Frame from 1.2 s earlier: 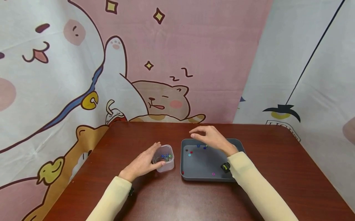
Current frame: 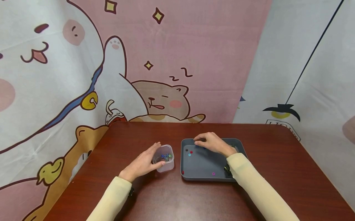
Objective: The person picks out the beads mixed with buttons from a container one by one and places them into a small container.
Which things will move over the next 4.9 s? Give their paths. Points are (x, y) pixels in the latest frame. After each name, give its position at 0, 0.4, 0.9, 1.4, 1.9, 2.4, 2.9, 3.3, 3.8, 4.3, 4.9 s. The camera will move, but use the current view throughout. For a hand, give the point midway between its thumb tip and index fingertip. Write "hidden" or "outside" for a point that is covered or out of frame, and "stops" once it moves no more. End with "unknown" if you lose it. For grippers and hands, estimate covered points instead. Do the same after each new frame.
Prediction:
blue bead: (198, 146) (198, 146) (198, 146) (198, 148) (198, 147) (196, 141) (193, 138) (186, 138) (177, 140) (170, 147) hidden
right hand: (198, 142) (200, 145) (201, 147) (201, 149) (202, 147) (200, 141) (196, 139) (190, 139) (180, 141) (172, 148) (171, 150)

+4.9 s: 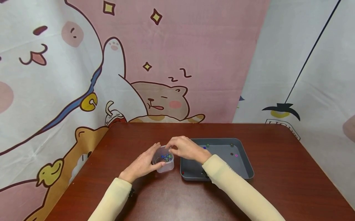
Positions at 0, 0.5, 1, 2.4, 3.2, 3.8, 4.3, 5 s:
dark bead: (232, 145) (232, 145) (232, 145) (232, 145) (232, 145) (230, 148) (229, 148) (231, 137)
right hand: (171, 151) (181, 141) (205, 134) (233, 145) (233, 148) (232, 149) (232, 149) (235, 138)

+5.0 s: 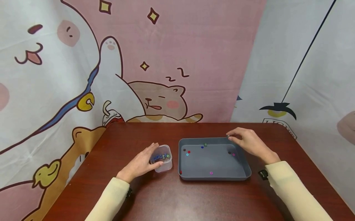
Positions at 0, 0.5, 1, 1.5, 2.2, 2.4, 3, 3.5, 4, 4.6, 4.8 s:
dark bead: (228, 136) (220, 133) (204, 130) (185, 132) (169, 144) (167, 147) hidden hidden hidden hidden hidden
right hand: (232, 138) (224, 134) (209, 133) (189, 135) (173, 145) (170, 149) (172, 149) (191, 135) (203, 137) (207, 146) (208, 148)

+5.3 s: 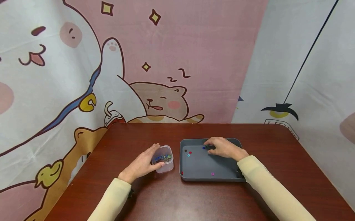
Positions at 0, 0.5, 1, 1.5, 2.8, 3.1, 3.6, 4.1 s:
green bead: (207, 146) (207, 148) (206, 150) (207, 143) (185, 137) (177, 141) (171, 147) (168, 153)
right hand: (210, 149) (210, 150) (210, 151) (211, 144) (189, 139) (181, 143) (174, 148) (171, 154)

